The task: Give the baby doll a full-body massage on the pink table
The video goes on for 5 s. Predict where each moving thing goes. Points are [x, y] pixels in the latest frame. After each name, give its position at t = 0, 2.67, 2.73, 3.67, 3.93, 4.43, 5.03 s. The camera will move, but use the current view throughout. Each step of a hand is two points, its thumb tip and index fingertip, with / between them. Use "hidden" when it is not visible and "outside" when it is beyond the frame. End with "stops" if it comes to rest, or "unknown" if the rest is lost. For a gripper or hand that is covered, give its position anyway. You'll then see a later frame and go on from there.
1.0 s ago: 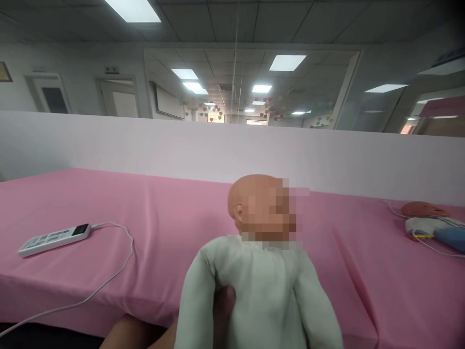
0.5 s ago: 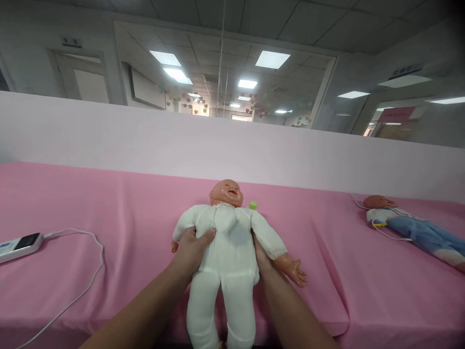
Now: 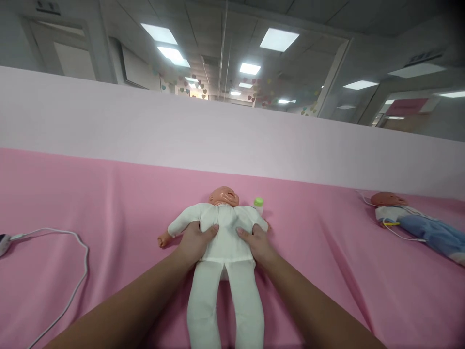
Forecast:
left hand: [219, 225]/[212, 227] [220, 195]/[220, 192] [220, 195]/[219, 192] [222, 193]/[219, 192] [219, 194]/[218, 192] [223, 194]/[221, 191] [226, 197]/[221, 191]
right hand: [236, 229]/[237, 226] [233, 196]/[231, 189] [233, 197]/[232, 189] [232, 194]/[231, 189] [232, 198]/[232, 189] [231, 194]/[231, 190] [229, 197]/[230, 190]

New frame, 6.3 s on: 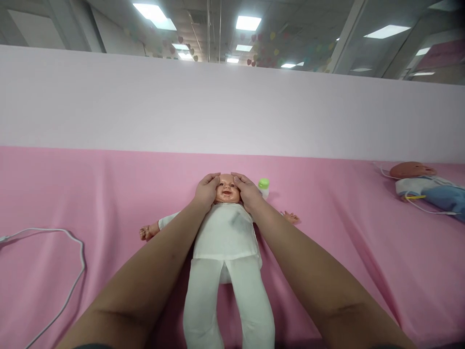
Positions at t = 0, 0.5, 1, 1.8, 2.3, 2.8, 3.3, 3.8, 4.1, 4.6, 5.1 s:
baby doll in white outfit: [226, 242] [226, 242] [226, 242] [226, 242] [227, 238] [227, 234] stops
right hand: [233, 177]/[232, 174] [228, 182]/[232, 175] [233, 182]/[232, 173] [233, 181]/[233, 173] [227, 189]/[236, 169] [227, 187]/[235, 169] [237, 174]/[233, 169] [227, 186]/[234, 169] [232, 183]/[234, 169] [227, 185]/[233, 169] [233, 183]/[231, 171]

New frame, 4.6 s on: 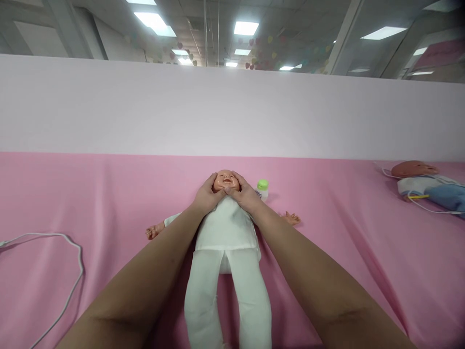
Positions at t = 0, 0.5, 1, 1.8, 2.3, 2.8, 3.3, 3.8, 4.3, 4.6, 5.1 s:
left hand: [228, 188]/[215, 173] [221, 183]/[215, 173] [227, 188]/[216, 173] [222, 182]/[217, 173] [225, 184]/[217, 172] [225, 183]/[216, 173] [223, 185]/[216, 173] [226, 186]/[216, 173] [219, 183]/[215, 173] [212, 174]/[213, 170] [259, 169]/[259, 181]
right hand: [226, 187]/[232, 171] [232, 185]/[230, 173] [225, 189]/[233, 171] [233, 181]/[232, 173] [229, 187]/[233, 173] [228, 184]/[232, 173] [231, 186]/[232, 173] [225, 187]/[232, 174] [233, 185]/[231, 175] [240, 176]/[234, 172] [269, 189]/[261, 175]

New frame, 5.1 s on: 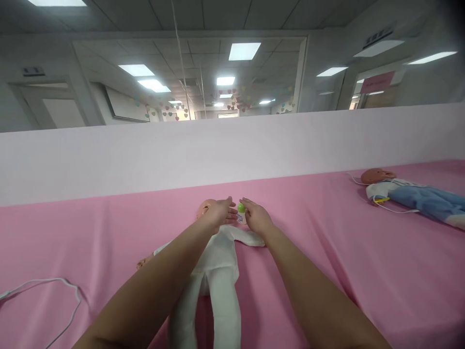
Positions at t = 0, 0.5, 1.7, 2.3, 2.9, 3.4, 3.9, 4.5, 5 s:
left hand: [232, 197]/[235, 206] [241, 202]/[244, 209] [167, 221]/[190, 218] [176, 221]/[202, 218] [177, 221]/[204, 219] [162, 219]/[191, 215] [180, 220]/[202, 219] [181, 222]/[198, 221] [201, 236]/[206, 230]
right hand: [247, 212]/[240, 200] [245, 217]/[238, 203] [180, 278]/[177, 251] [185, 268]/[190, 235] [178, 285]/[184, 240] [174, 294]/[175, 253] [199, 264]/[199, 233] [202, 279]/[200, 243] [226, 239]/[228, 234]

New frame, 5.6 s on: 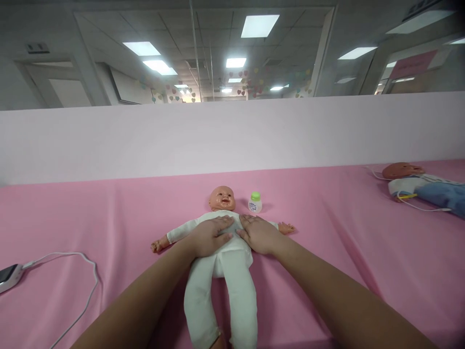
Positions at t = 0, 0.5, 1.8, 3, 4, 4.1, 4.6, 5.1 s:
left hand: [233, 236]/[236, 220] [209, 220]/[211, 216] [218, 263]/[223, 240] [207, 227]/[207, 220] [227, 306]/[237, 250] [235, 288]/[240, 242] [220, 223]/[217, 213] [213, 220]/[212, 216]
right hand: [237, 230]/[239, 219] [238, 234]/[237, 219] [233, 232]/[240, 217] [217, 299]/[204, 254] [244, 226]/[244, 227] [244, 226]/[243, 227] [245, 226]/[243, 226] [214, 291]/[199, 282]

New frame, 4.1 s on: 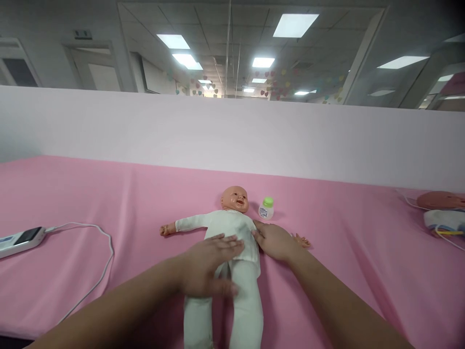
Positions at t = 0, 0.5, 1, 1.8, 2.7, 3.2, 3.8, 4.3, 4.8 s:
left hand: [239, 295]/[248, 247] [228, 222]/[226, 212] [221, 219]/[220, 214] [217, 220]/[221, 216] [184, 215]/[183, 211] [187, 215]/[179, 202] [181, 209]/[179, 208] stops
right hand: [252, 231]/[251, 231] [253, 231]/[251, 230] [217, 294]/[203, 281] [254, 228]/[259, 236] [287, 236]/[292, 228] [279, 230]/[287, 227] [291, 215]/[293, 222] [289, 223]/[286, 222] [288, 216]/[288, 224]

